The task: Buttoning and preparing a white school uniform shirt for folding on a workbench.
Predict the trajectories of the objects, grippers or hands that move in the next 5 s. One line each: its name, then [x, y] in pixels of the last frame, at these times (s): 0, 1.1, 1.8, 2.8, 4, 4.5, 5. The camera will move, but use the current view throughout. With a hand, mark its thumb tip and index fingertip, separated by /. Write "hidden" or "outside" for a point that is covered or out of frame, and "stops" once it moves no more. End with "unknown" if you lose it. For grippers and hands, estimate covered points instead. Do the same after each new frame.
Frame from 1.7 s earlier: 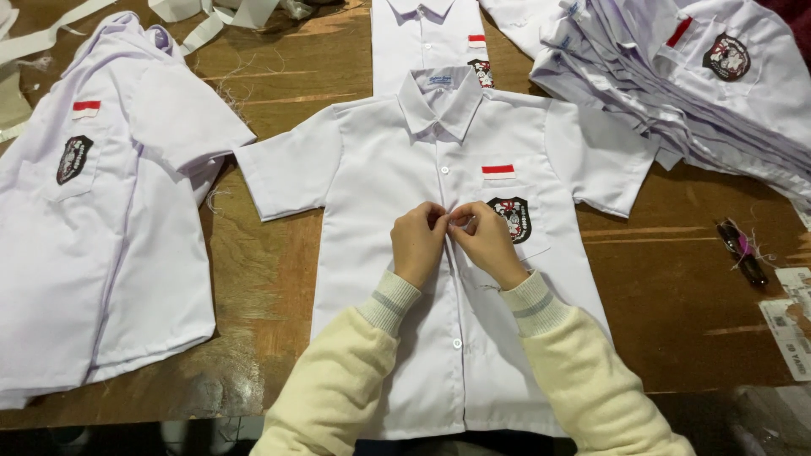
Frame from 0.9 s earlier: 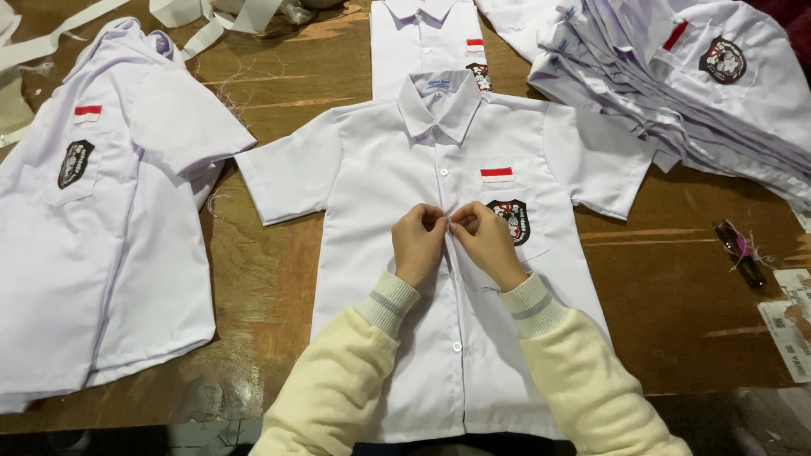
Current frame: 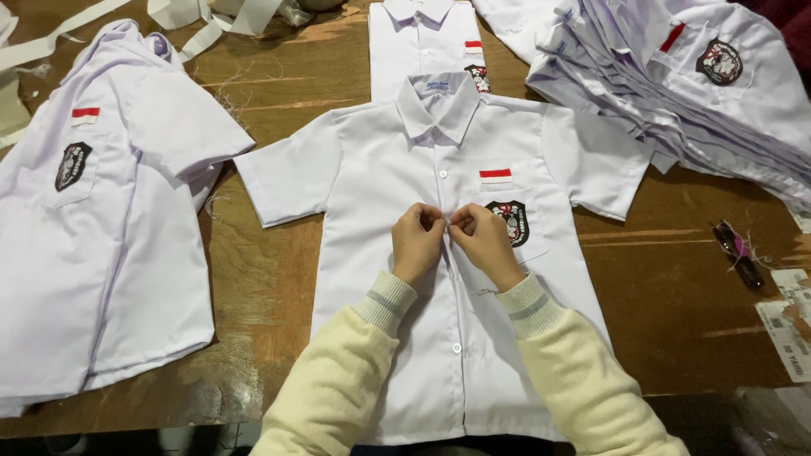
left hand: [441, 224]/[439, 217] [444, 226]/[428, 206] [444, 225]/[436, 210] [438, 222]/[440, 206] [437, 224]/[440, 201] [436, 223]/[440, 201] [436, 212]/[440, 189]
right hand: [450, 230]/[452, 223] [454, 222]/[457, 220] [453, 227]/[455, 221] [453, 225]/[445, 211] [486, 354]/[486, 352] [452, 373]/[470, 378] [456, 380]/[475, 384]

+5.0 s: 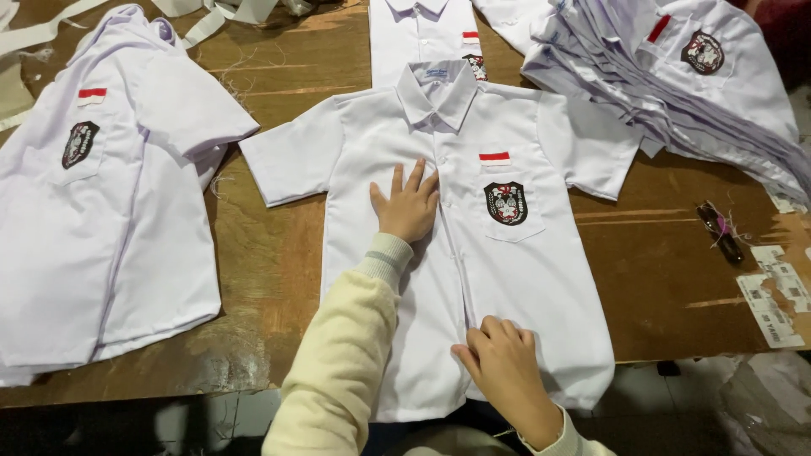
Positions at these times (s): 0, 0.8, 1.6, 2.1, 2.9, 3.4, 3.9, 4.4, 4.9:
white short-sleeved school uniform shirt: [449, 236] [450, 236] [448, 240] [452, 240] [450, 235] [447, 235] [452, 233] [454, 195] [451, 193]
left hand: [436, 191]/[439, 170] [440, 196]/[443, 168] [436, 442]/[461, 381] [464, 419]/[459, 413] [442, 257]/[443, 247] [339, 195]/[329, 210] [332, 212]/[326, 222] [315, 149]/[304, 151] [324, 160]/[313, 156]
right hand: [456, 350]/[473, 354] [478, 348]/[474, 342] [492, 361]/[479, 339] [474, 382]/[471, 363] [444, 258]/[460, 259] [526, 212]/[538, 205] [566, 207]/[571, 215] [583, 130]/[594, 137] [544, 143]/[563, 140]

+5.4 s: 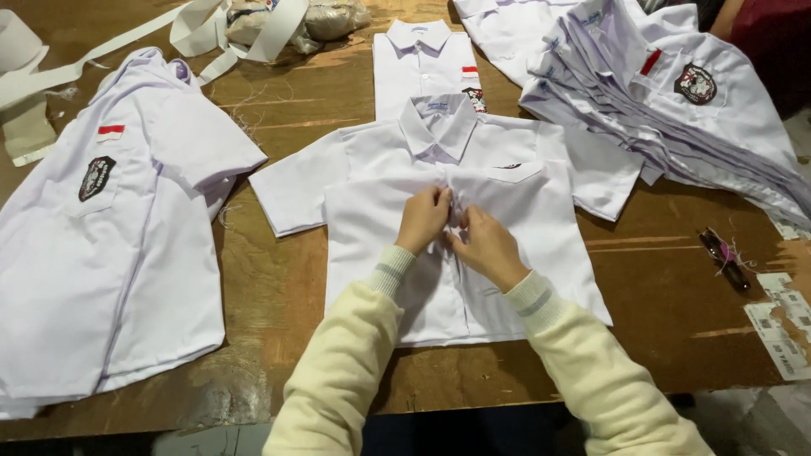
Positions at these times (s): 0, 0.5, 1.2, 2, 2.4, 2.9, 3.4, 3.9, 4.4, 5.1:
left hand: [449, 192]/[448, 201] [449, 189]/[445, 188] [444, 185]/[449, 192] [442, 190]/[446, 180] [445, 210]/[439, 202] [447, 208]/[444, 206] stops
right hand: [447, 237]/[463, 229] [474, 248]/[471, 232] [455, 241]/[468, 222] [450, 211]/[456, 211] [462, 202]/[463, 201] [459, 202]/[460, 196] stops

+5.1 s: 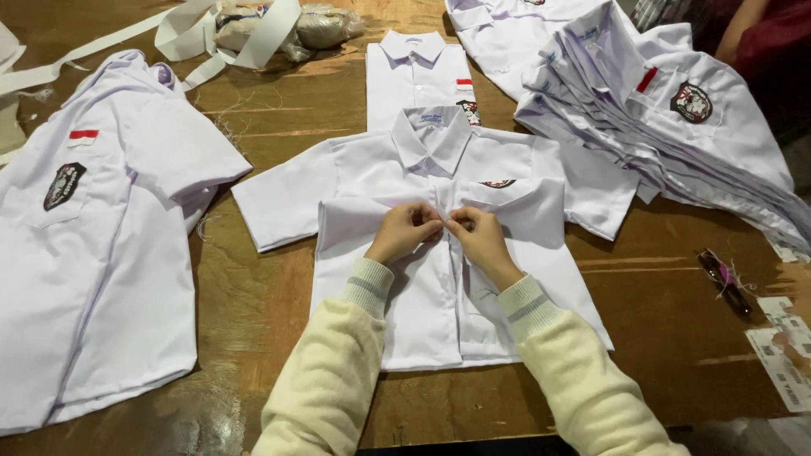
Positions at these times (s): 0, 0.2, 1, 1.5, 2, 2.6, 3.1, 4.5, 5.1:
left hand: [441, 228]/[439, 223] [443, 226]/[441, 221] [440, 222]/[440, 216] [447, 218]/[441, 217] [445, 214]/[437, 215] [439, 215]/[435, 215] [436, 216]/[434, 216] [438, 224]/[427, 211] [439, 219]/[428, 209]

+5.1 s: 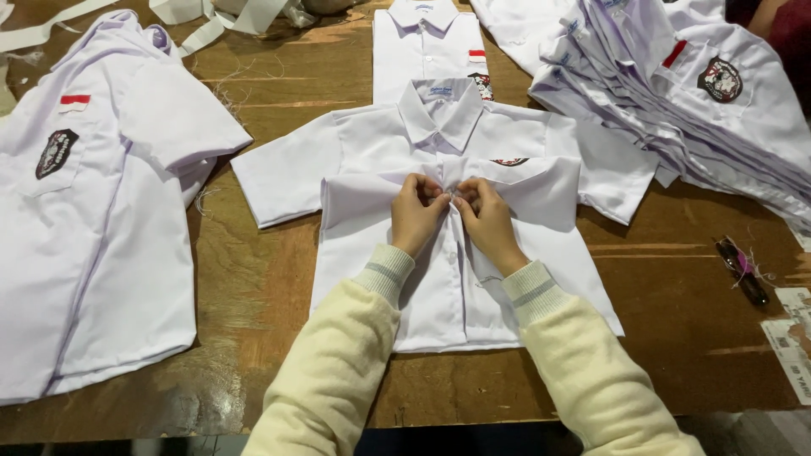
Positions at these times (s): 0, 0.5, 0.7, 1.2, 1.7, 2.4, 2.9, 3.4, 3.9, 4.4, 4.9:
left hand: [446, 199]/[436, 189] [447, 194]/[437, 191] [447, 195]/[437, 191] [448, 194]/[438, 191] [447, 193]/[439, 191] [444, 192]/[438, 189] [446, 187]/[440, 189] [444, 183]/[440, 186] [451, 188]/[441, 183] [454, 190]/[442, 181] [454, 201]/[440, 167]
right hand: [456, 199]/[460, 187] [455, 200]/[458, 196] [452, 201]/[459, 191] [454, 199]/[457, 196] [452, 199]/[456, 193] [456, 202]/[465, 186] [449, 219]/[458, 194] [452, 220]/[460, 200] [463, 199]/[471, 192] [469, 203]/[474, 188] [461, 205]/[471, 187]

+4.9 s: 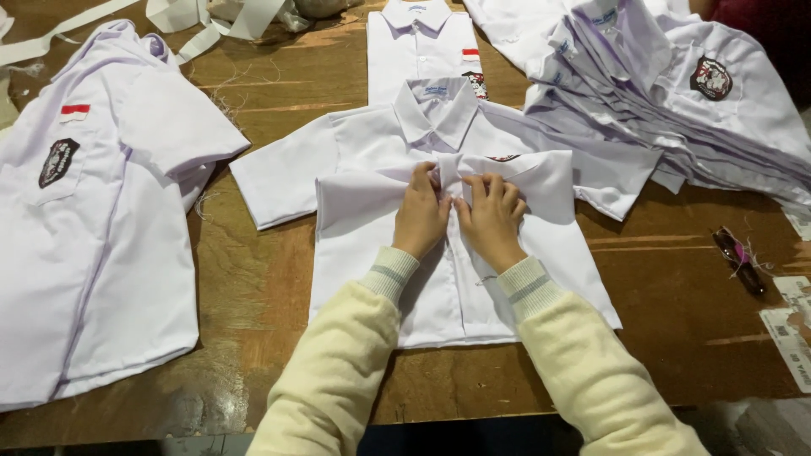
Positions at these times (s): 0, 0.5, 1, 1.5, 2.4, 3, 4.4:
left hand: [449, 199]/[434, 165] [450, 206]/[431, 179] [323, 172]/[300, 178] [314, 175]/[305, 181] [322, 157]/[313, 165] [428, 177]/[427, 173] [439, 153]/[431, 154]
right hand: [456, 203]/[466, 185] [456, 202]/[468, 177] [551, 166]/[582, 149] [574, 164]/[576, 166] [563, 150]/[572, 157] [466, 178]/[470, 172] [441, 213]/[440, 191]

